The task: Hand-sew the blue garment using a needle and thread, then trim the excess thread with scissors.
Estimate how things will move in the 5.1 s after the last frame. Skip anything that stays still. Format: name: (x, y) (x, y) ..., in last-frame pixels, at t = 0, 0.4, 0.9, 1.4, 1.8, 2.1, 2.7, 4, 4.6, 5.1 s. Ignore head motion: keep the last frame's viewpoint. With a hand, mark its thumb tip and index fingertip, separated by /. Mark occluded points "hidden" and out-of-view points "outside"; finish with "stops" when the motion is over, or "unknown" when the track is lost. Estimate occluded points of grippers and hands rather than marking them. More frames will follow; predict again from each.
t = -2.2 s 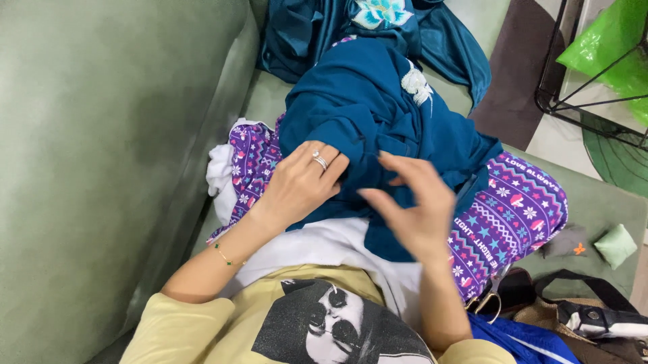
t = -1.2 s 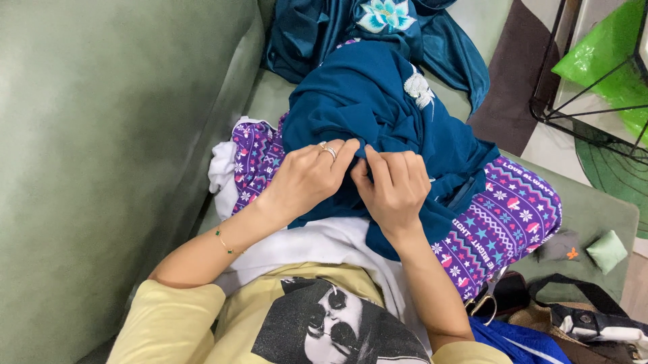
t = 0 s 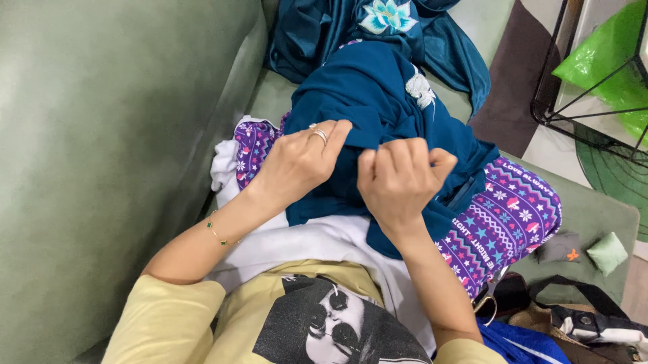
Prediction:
teal blue garment with white embroidery: (377, 131) (378, 133) (382, 122) (374, 126) (378, 131) (378, 127) (383, 131) (395, 110) (383, 108) (389, 91)
sewing needle with thread: hidden hidden hidden hidden hidden hidden hidden (407, 147) (373, 134) (341, 121)
left hand: (336, 125)/(343, 123) (323, 115)/(326, 113) (358, 131)/(356, 127) (359, 107)/(358, 95) (357, 74)/(369, 55) (354, 93)/(372, 75) (357, 80)/(378, 70) (351, 89)/(330, 95) (323, 112)/(323, 93) (331, 122)/(328, 93)
right hand: (376, 148)/(382, 141) (403, 152)/(399, 164) (368, 134)/(384, 116) (397, 123)/(400, 117) (448, 113)/(437, 133) (414, 120)/(413, 130) (448, 106)/(442, 97) (411, 132)/(409, 129) (392, 147)/(392, 147) (348, 129)/(347, 120)

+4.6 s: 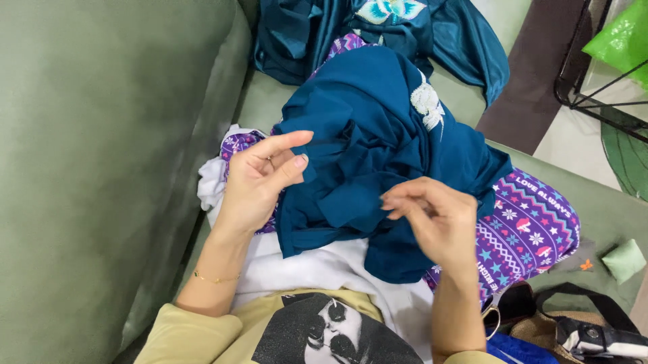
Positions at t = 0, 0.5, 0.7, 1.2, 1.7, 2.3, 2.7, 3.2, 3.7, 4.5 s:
sewing needle with thread: (361, 186) (323, 177) (321, 177) (340, 175) (354, 162) (361, 177) (362, 177) (345, 184) (327, 191) (328, 197)
left hand: (305, 159)/(305, 133) (312, 179)/(307, 144) (311, 179)/(307, 148) (302, 171)/(302, 139) (309, 174)/(298, 137) (306, 172)/(279, 136) (313, 173)/(283, 135) (311, 182)/(301, 167) (313, 193)/(304, 162) (316, 203)/(310, 170)
right hand: (385, 195)/(385, 198) (333, 185)/(330, 178) (331, 187)/(327, 178) (346, 184)/(347, 168) (330, 183)/(342, 167) (356, 176)/(344, 175) (353, 174)/(346, 175) (337, 184)/(345, 183) (338, 194)/(333, 191) (342, 193)/(334, 195)

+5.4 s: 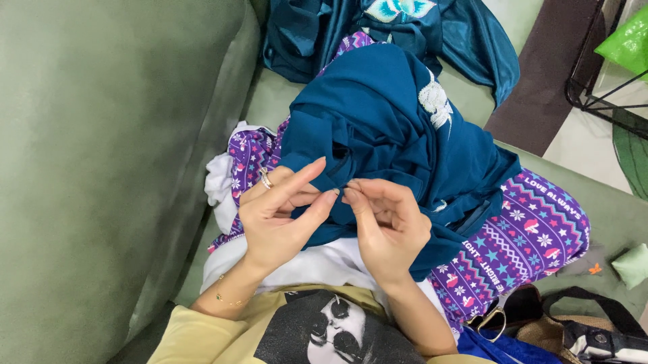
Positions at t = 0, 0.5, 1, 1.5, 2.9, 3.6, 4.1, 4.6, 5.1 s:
teal blue garment with white embroidery: (385, 147) (385, 147) (384, 152) (387, 154) (387, 151) (399, 139) (393, 118) (357, 120) (401, 109)
sewing needle with thread: (342, 188) (379, 182) hidden hidden (345, 195) hidden hidden hidden hidden
gold-handled scissors: (491, 322) (491, 322) (491, 322) (491, 322) (491, 322) (491, 322) (491, 322) (491, 322) (517, 235)
left hand: (335, 190)/(320, 159) (331, 186)/(338, 173) (325, 180)/(315, 152) (326, 180)/(314, 145) (333, 197)/(329, 161) (373, 176)/(384, 158) (406, 152)/(422, 139) (349, 117)/(346, 121) (391, 97)/(394, 96)
right hand: (346, 187)/(358, 181) (361, 186)/(351, 197) (480, 252)/(488, 248) (467, 219)/(459, 229) (352, 191)/(352, 193) (408, 173)/(399, 181) outside (546, 154)/(548, 150) (511, 251)/(525, 246)

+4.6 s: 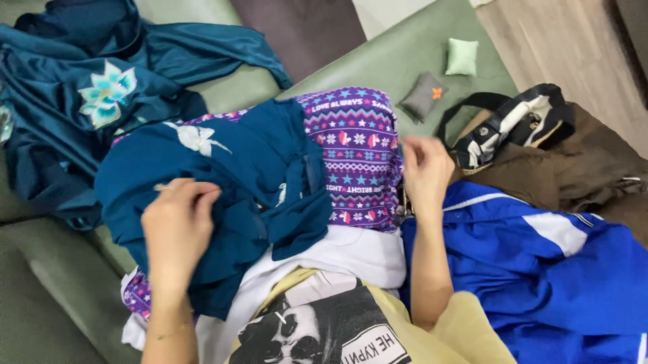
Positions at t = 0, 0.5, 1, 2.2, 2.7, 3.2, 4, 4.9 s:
teal blue garment with white embroidery: (223, 187) (264, 160) (309, 149) (313, 164) (317, 161) (330, 163) (328, 147) (313, 154)
gold-handled scissors: (404, 200) (442, 203) (351, 230) (462, 257) (453, 269) stops
left hand: (214, 188)/(214, 192) (250, 154)/(253, 153) (317, 165)/(320, 163) (294, 156)/(298, 156) (294, 161)/(298, 159) (310, 160)/(317, 137) (334, 161)/(336, 158) (307, 167)/(317, 175)
right hand: (405, 144)/(405, 141) (439, 219)/(450, 211) (347, 237)/(333, 246) (451, 263)/(463, 266) (370, 164)/(369, 164) (563, 206)/(570, 213) (345, 166)/(367, 143) (368, 170)/(358, 183)

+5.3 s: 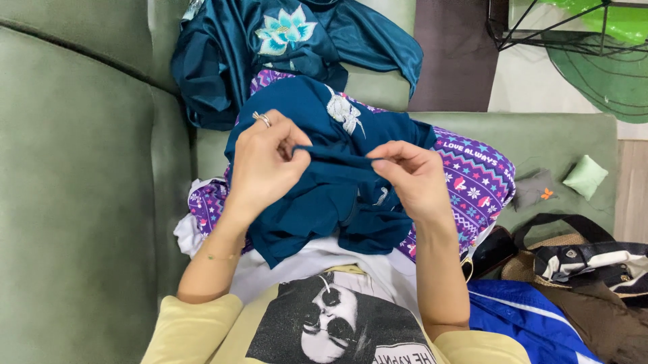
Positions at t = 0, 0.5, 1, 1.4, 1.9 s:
left hand: (299, 148)/(308, 145) (299, 162)/(313, 164) (305, 145)/(305, 139) (316, 170)/(305, 142) (289, 171)/(281, 147)
right hand: (373, 166)/(370, 157) (368, 160)/(363, 163) (348, 166)/(340, 156) (357, 173)/(375, 149) (382, 176)/(388, 148)

